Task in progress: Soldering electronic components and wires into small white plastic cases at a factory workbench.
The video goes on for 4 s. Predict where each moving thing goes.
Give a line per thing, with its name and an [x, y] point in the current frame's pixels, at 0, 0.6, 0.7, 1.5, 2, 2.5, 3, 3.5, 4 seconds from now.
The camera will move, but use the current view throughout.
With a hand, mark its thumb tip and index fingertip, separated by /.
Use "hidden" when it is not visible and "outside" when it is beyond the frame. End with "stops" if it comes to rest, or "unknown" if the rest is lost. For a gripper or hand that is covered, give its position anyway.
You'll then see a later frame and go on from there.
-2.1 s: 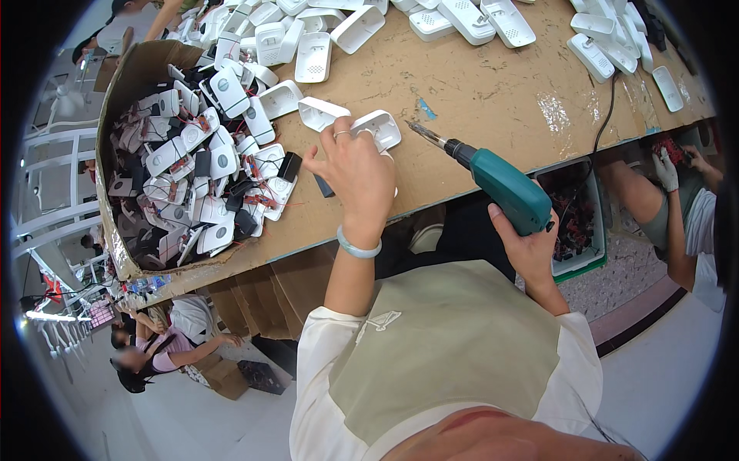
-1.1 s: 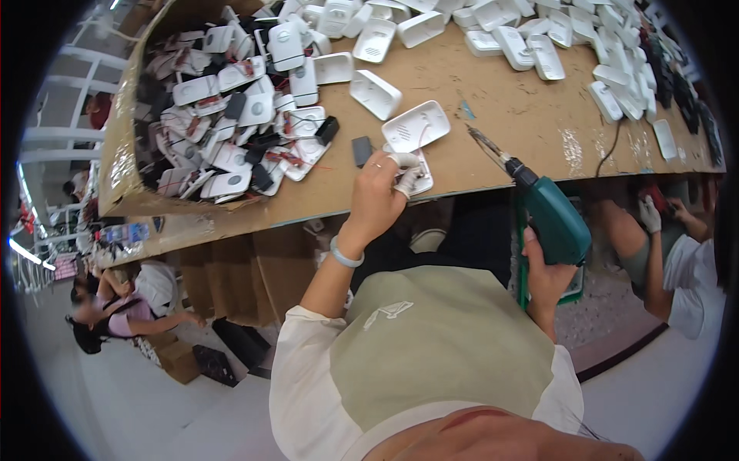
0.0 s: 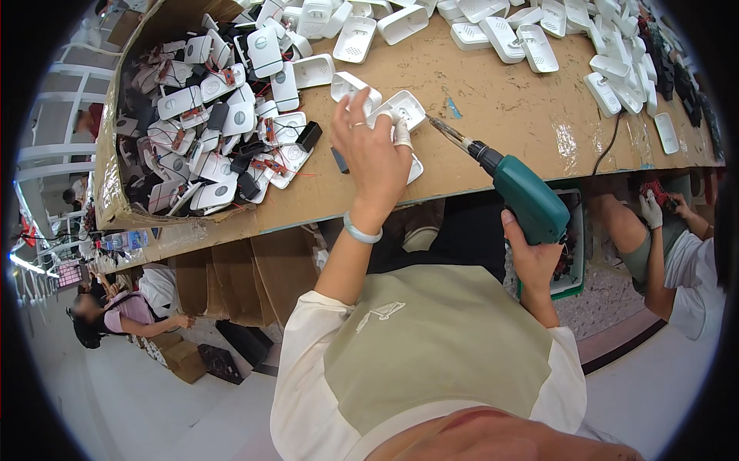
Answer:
teal soldering gun: [525, 196] [495, 192] [487, 183] [481, 179] [486, 179] [512, 192] [524, 195] [531, 189] [532, 197]
white plastic case: [398, 113] [413, 125] [413, 125] [415, 123] [417, 124] [418, 125] [404, 135] [278, 263] hidden
white wired lid with battery holder: [411, 168] [411, 168] [411, 168] [411, 168] [411, 168] [411, 168] [404, 179] [298, 292] hidden
left hand: [391, 127]/[385, 119] [402, 139]/[403, 130] [403, 138]/[403, 129] [404, 140]/[404, 124] [404, 139]/[404, 127] [402, 137]/[401, 128] [386, 146]/[382, 138] [279, 263]/[284, 250] [340, 266]/[335, 266]
right hand: [503, 214]/[515, 202] [489, 206]/[500, 195] [484, 198]/[494, 186] [482, 198]/[490, 185] [485, 195]/[494, 183] [500, 207]/[511, 194] [505, 210]/[520, 197] stops

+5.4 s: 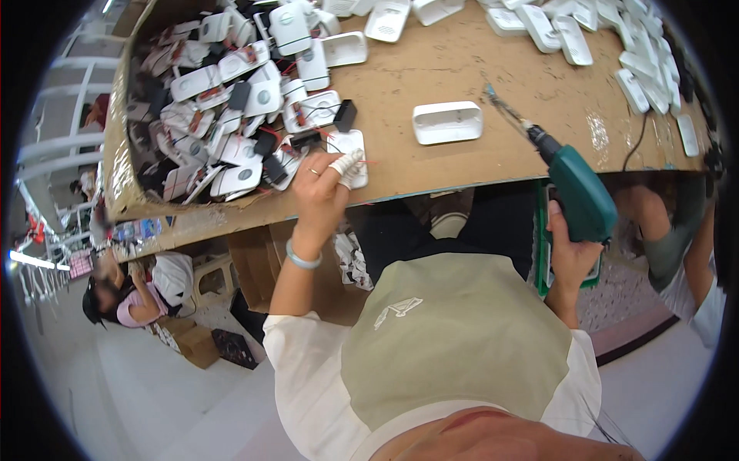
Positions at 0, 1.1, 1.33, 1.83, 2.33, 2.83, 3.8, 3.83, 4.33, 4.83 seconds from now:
teal soldering gun: [580, 191] [520, 193] [520, 193] [520, 193] [514, 195] [551, 209] [526, 206] [525, 205] [516, 196] [515, 197]
left hand: [344, 171]/[358, 152] [443, 141]/[439, 133] [443, 141]/[440, 134] [442, 142]/[440, 133] [444, 141]/[439, 137] [444, 141]/[438, 138] [438, 142]/[433, 137] [440, 142]/[434, 136] [439, 144]/[436, 131] unknown
right hand: [550, 204]/[562, 192] [514, 207]/[525, 197] [515, 207]/[526, 197] [515, 210]/[525, 199] [514, 211]/[522, 201] [535, 218]/[548, 210] [518, 220]/[532, 208] [517, 219]/[531, 206] [511, 211]/[523, 199] [511, 211]/[524, 199]

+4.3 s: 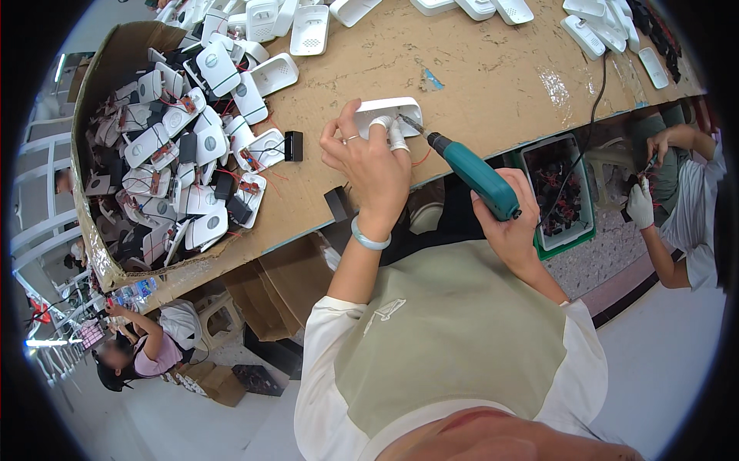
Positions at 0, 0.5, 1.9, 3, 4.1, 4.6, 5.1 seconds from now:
teal soldering gun: [479, 179] [479, 179] [529, 194] [477, 176] [503, 187] [493, 184] [497, 183]
white plastic case: [388, 116] hidden [383, 117] [387, 117] [386, 117] [380, 117] [323, 255]
white wired lid with battery holder: hidden hidden [355, 157] [347, 165] [347, 165] [346, 216] [345, 261]
right hand: [478, 195]/[488, 180] [478, 195]/[488, 180] [508, 206]/[519, 196] [477, 192]/[486, 177] [493, 200]/[504, 184] [493, 203]/[508, 187] [498, 199]/[514, 182]

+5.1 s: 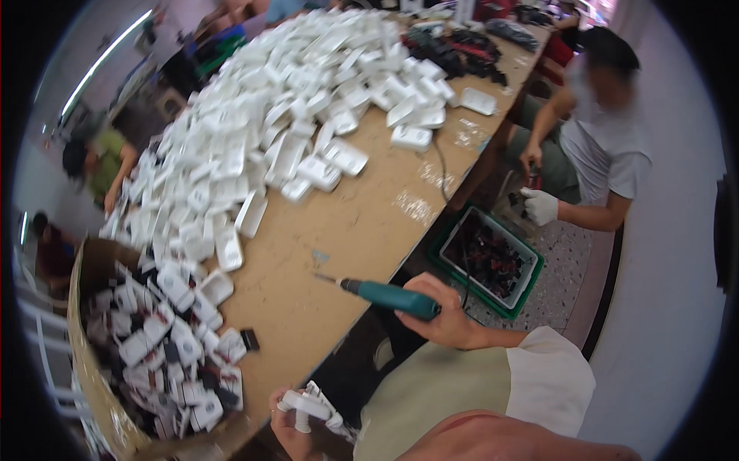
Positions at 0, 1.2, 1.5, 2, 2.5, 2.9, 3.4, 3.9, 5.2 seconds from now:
teal soldering gun: [396, 298] [442, 248] [429, 245] [421, 253] [387, 295] [363, 300] [355, 301] [356, 302] [416, 265]
white plastic case: [215, 287] [256, 276] [292, 292] stops
white wired lid with battery holder: [231, 346] [231, 346] [231, 346] [236, 339] [265, 333] [263, 326] [262, 329] [261, 332] [263, 325]
left hand: [305, 401]/[299, 390] [279, 279]/[275, 276] [318, 303]/[313, 297] [252, 363]/[251, 357] [291, 339]/[287, 326] [285, 323]/[281, 314] [286, 321]/[280, 309] [286, 317]/[281, 307] [306, 330]/[303, 324]
right hand: [405, 309]/[406, 291] [427, 270]/[433, 272] [415, 269]/[419, 264] [407, 276]/[412, 272] [384, 311]/[384, 299] [368, 310]/[367, 299] [364, 311]/[361, 300] [366, 312]/[361, 300] [408, 297]/[398, 280]

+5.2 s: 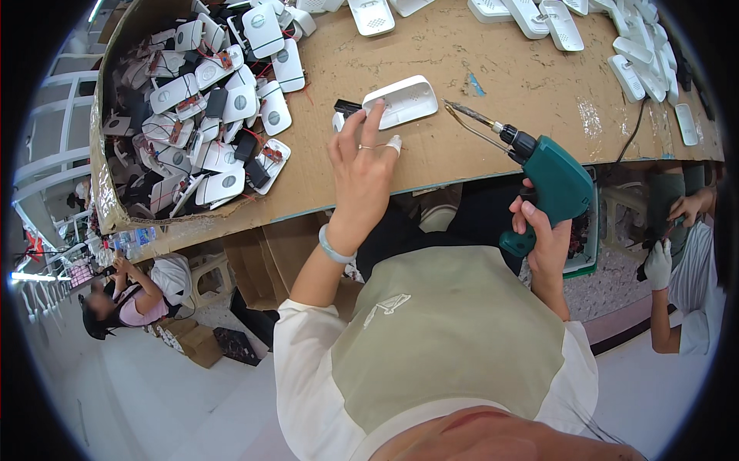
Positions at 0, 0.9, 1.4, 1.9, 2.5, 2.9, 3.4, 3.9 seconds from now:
teal soldering gun: [554, 182] [485, 167] [467, 157] [467, 159] [469, 156] [514, 174] [469, 154] [467, 154]
left hand: [389, 154]/[391, 146] [372, 134]/[371, 120] [379, 125]/[376, 116] [378, 126]/[375, 114] [378, 123]/[377, 115] [376, 128]/[374, 111] stops
right hand: [523, 204]/[524, 178] [472, 187]/[478, 174] [463, 176]/[469, 157] [467, 177]/[473, 161] [469, 177]/[473, 158] [493, 190]/[502, 181] [468, 174]/[473, 159] [468, 173]/[474, 158]

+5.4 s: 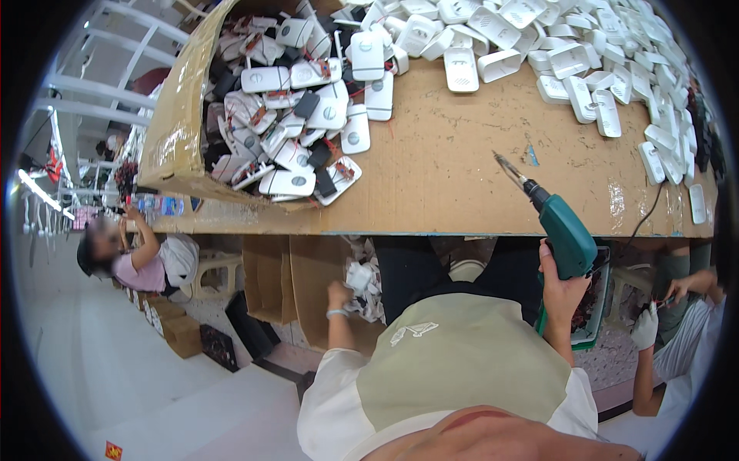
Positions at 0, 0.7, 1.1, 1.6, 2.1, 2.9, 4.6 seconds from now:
teal soldering gun: [566, 234] [586, 232] [602, 234] [607, 238] [595, 237] [588, 233] [552, 286]
white plastic case: [461, 69] [459, 73] [446, 149] [452, 169] [452, 169] [452, 169] [474, 183]
white plastic case: hidden hidden [463, 110] [440, 127] stops
white wired lid with battery holder: [367, 55] [367, 55] [367, 55] [367, 55] [371, 61] [376, 74] [376, 74]
left hand: [350, 290]/[344, 289] [448, 72]/[428, 56] [424, 145]/[438, 123] [399, 140]/[390, 117] [353, 88]/[352, 88] [352, 168]/[333, 168] [462, 205]/[461, 200]
right hand: [543, 247]/[548, 240] [562, 239]/[568, 236] [579, 243]/[584, 234] [583, 243]/[589, 234] [568, 246]/[575, 237] [563, 244]/[569, 236] [536, 290]/[545, 283]

